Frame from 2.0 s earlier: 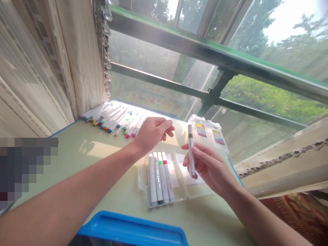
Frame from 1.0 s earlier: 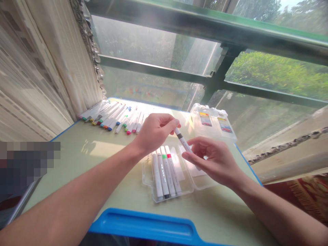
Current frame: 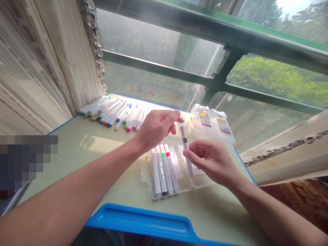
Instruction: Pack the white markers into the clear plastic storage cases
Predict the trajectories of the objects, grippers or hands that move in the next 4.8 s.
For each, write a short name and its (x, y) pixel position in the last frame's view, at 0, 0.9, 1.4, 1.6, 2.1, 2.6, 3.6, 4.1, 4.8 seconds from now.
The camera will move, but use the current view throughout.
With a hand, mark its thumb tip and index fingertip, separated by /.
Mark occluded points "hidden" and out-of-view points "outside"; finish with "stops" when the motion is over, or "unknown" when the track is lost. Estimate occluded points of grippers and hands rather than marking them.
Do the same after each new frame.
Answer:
white marker with black band: (187, 152) (184, 158) (185, 154) (184, 154) (183, 155) (187, 146) (184, 149) stops
left hand: (181, 114)/(183, 126) (187, 133)/(185, 134) (183, 128)/(182, 129) (183, 128)/(182, 129) (182, 129)/(181, 132) (162, 138)/(168, 144) (164, 141)/(169, 145) (164, 140)/(168, 145) (180, 128)/(180, 129)
right hand: (181, 155)/(188, 159) (179, 159)/(183, 156) (184, 150)/(182, 155) (183, 151)/(183, 153) (180, 158)/(180, 145) (185, 145)/(182, 144) (181, 147)/(178, 147) (181, 147)/(178, 146) (181, 149)/(180, 145)

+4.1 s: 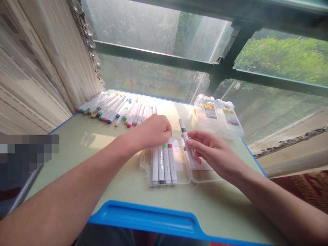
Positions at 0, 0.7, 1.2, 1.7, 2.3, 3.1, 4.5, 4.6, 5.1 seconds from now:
white marker with black band: (187, 143) (187, 146) (182, 151) (179, 157) (179, 160) (178, 161) stops
left hand: (166, 134)/(171, 140) (182, 121)/(182, 123) (181, 126)/(181, 128) (180, 131)/(180, 134) (177, 134)/(176, 137) (176, 136)/(174, 139) (173, 138)/(173, 138) stops
right hand: (185, 141)/(181, 140) (185, 144)/(183, 139) (188, 152)/(180, 135) (188, 164)/(175, 162) (185, 166)/(174, 165) (182, 170)/(170, 164) (180, 168)/(173, 158) stops

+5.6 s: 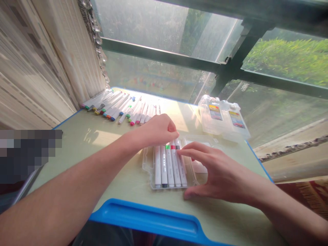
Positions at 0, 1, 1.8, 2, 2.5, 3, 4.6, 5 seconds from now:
white marker with black band: (181, 165) (180, 164) (180, 159) (180, 159) (180, 156) stops
open clear plastic marker case: (186, 165) (184, 164) (185, 159) (185, 159) (185, 159) (185, 156) stops
left hand: (176, 136)/(169, 143) (174, 135)/(164, 137) (167, 133)/(169, 136) (167, 134)/(169, 137) (163, 132)/(163, 137) (161, 130)/(160, 137) (157, 126)/(158, 128) (157, 126)/(157, 126)
right hand: (184, 196)/(176, 155) (182, 192)/(176, 156) (183, 189)/(176, 155) (183, 190)/(177, 155) (184, 188)/(177, 155) (182, 183)/(177, 152) stops

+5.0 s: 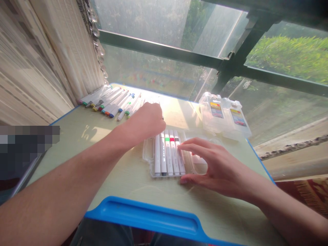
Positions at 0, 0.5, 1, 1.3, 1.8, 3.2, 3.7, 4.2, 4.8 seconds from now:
white marker with pink end: hidden hidden hidden hidden hidden hidden hidden (143, 86) (202, 94)
left hand: (156, 123)/(156, 123) (155, 124)/(156, 125) (155, 123)/(157, 122) (155, 125)/(156, 127) (147, 107)/(148, 111) (140, 107)/(137, 104) (136, 104)/(135, 103) (143, 95)/(146, 90) (206, 102)/(212, 100)
right hand: (182, 180)/(177, 150) (182, 181)/(177, 150) (181, 179)/(177, 149) (181, 180)/(176, 149) (185, 165)/(179, 148) (188, 154)/(182, 147) (187, 155)/(182, 150) (190, 148)/(185, 146) (191, 146)/(187, 140)

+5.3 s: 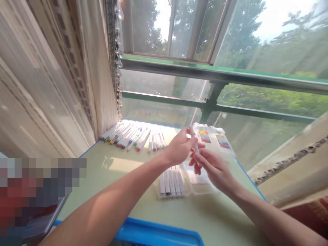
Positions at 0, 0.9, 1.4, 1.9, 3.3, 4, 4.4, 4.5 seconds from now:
white marker with pink end: (195, 143) (191, 156) (191, 158) (189, 161) (185, 175) stops
left hand: (200, 138)/(196, 137) (188, 138)/(188, 136) (188, 141)/(188, 139) (190, 144)/(189, 143) (180, 151)/(173, 153) (177, 151)/(172, 153) stops
right hand: (195, 154)/(193, 163) (194, 153)/(191, 165) (192, 156)/(194, 168) (187, 164)/(194, 177) (184, 174)/(189, 176) (183, 174)/(181, 170) (187, 168)/(186, 169) (187, 170)/(185, 169)

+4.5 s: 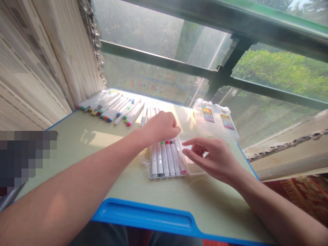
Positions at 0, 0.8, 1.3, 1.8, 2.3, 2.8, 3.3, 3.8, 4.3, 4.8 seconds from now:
white marker with pink end: (180, 155) (180, 155) (180, 155) (179, 158) (180, 159) (178, 153) (178, 153) (178, 151) (178, 148) (177, 147)
open clear plastic marker case: (182, 156) (182, 156) (182, 156) (182, 159) (182, 160) (181, 155) (181, 155) (181, 151) (180, 149) (180, 148)
left hand: (173, 130)/(167, 133) (173, 130)/(167, 135) (173, 131)/(168, 134) (174, 131)/(168, 132) (175, 132)/(169, 133) (171, 127)/(168, 128) (172, 128)/(167, 134) (168, 126)/(165, 130) (167, 123)/(163, 124) (165, 121)/(161, 122)
right hand: (184, 151)/(182, 149) (182, 163)/(176, 157) (182, 164)/(176, 157) (183, 185)/(175, 153) (182, 186)/(174, 152) (180, 178)/(175, 155) (180, 176)/(176, 154) (179, 173)/(176, 153) (180, 167)/(177, 153) (180, 167)/(177, 154)

